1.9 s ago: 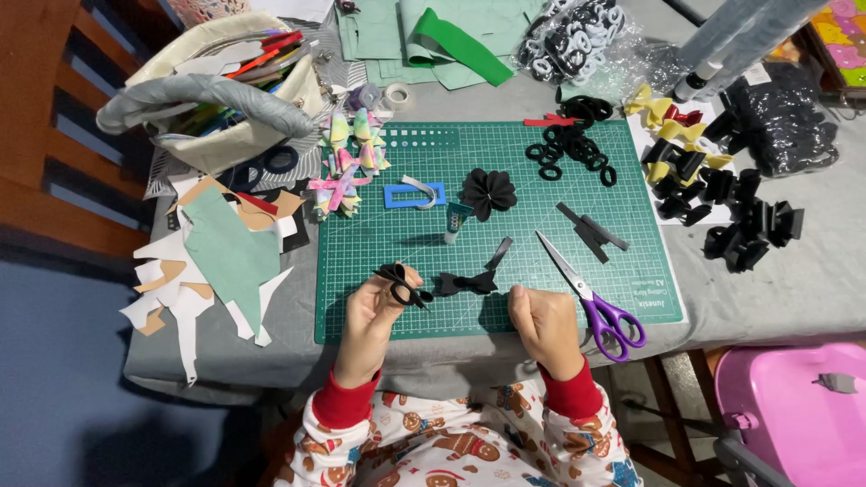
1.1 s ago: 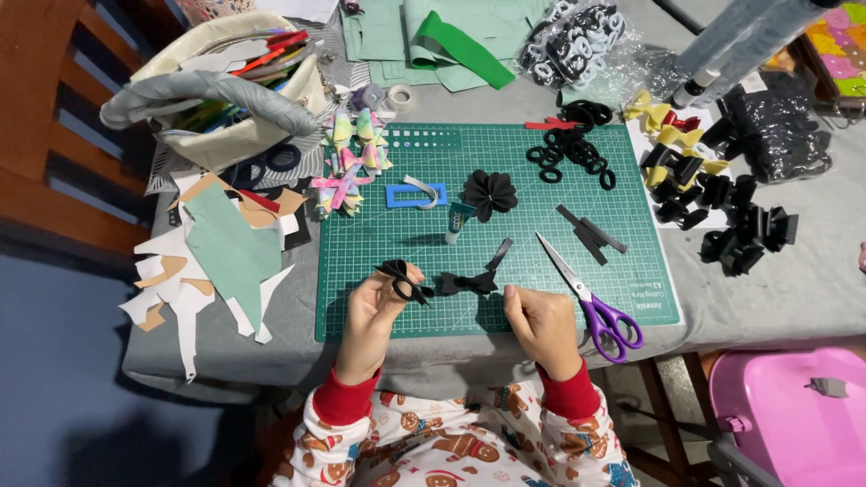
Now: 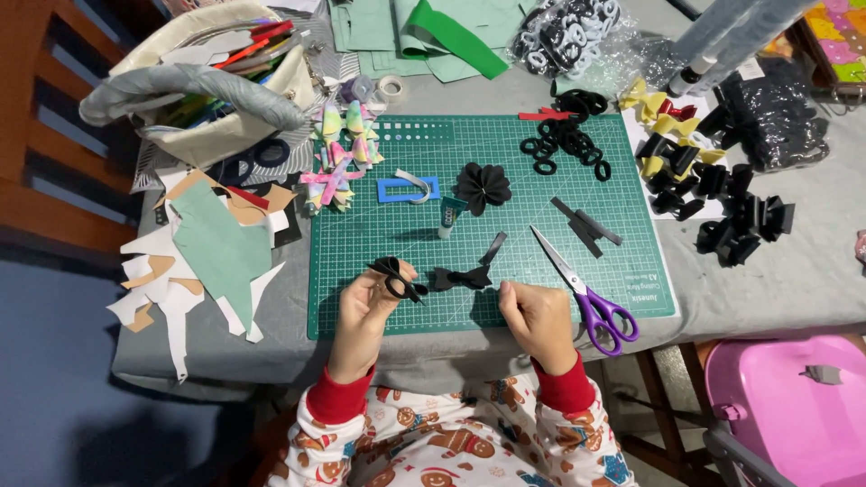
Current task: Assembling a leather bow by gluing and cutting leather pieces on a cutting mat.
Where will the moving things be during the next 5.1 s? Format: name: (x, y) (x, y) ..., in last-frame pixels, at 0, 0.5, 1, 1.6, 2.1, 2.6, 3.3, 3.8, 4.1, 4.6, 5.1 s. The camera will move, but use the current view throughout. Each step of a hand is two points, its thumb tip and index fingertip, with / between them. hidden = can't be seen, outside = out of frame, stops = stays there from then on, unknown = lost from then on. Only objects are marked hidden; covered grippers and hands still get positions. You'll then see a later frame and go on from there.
right hand: (503, 283)/(514, 309) (504, 284)/(517, 314) (528, 280)/(512, 269) (501, 273)/(514, 298) (498, 273)/(513, 297) (496, 274)/(513, 299) (493, 279)/(514, 303) stops

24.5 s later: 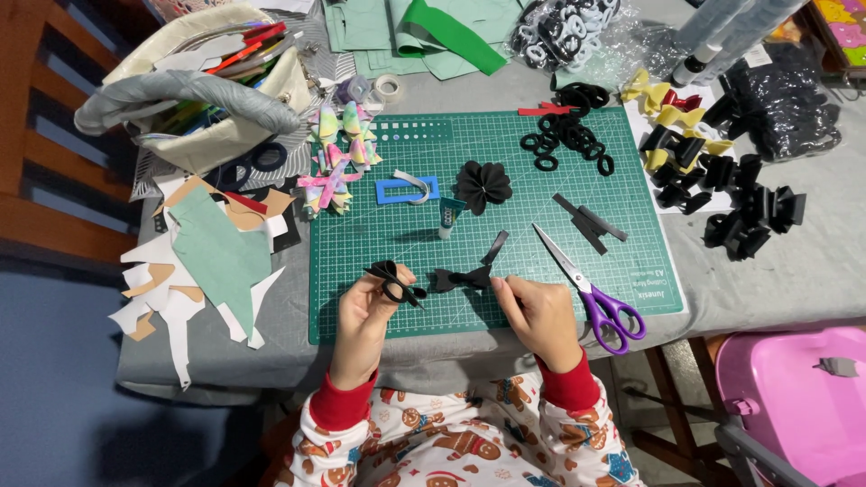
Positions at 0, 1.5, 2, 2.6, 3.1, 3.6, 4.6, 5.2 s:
black leather bow with hair tie: (395, 283) (465, 288) (462, 289) (467, 287) (469, 277) (554, 247) (639, 236) (639, 236)
short black leather strip: (494, 248) (494, 248) (494, 248) (494, 248) (494, 248) (494, 248) (494, 248) (479, 284)
left hand: (398, 290)/(405, 282) (469, 305)/(479, 298) (473, 304)/(476, 299) (462, 298)/(464, 260) (459, 279)/(463, 264) (429, 289)/(434, 272) (459, 303)/(449, 271) (463, 303)/(471, 288)
right hand: (495, 279)/(514, 305) (488, 306)/(499, 288) (484, 321)/(496, 287) (490, 311)/(504, 286) (492, 301)/(515, 275) (577, 266)/(585, 256) (529, 254)/(534, 233) (497, 281)/(501, 278)

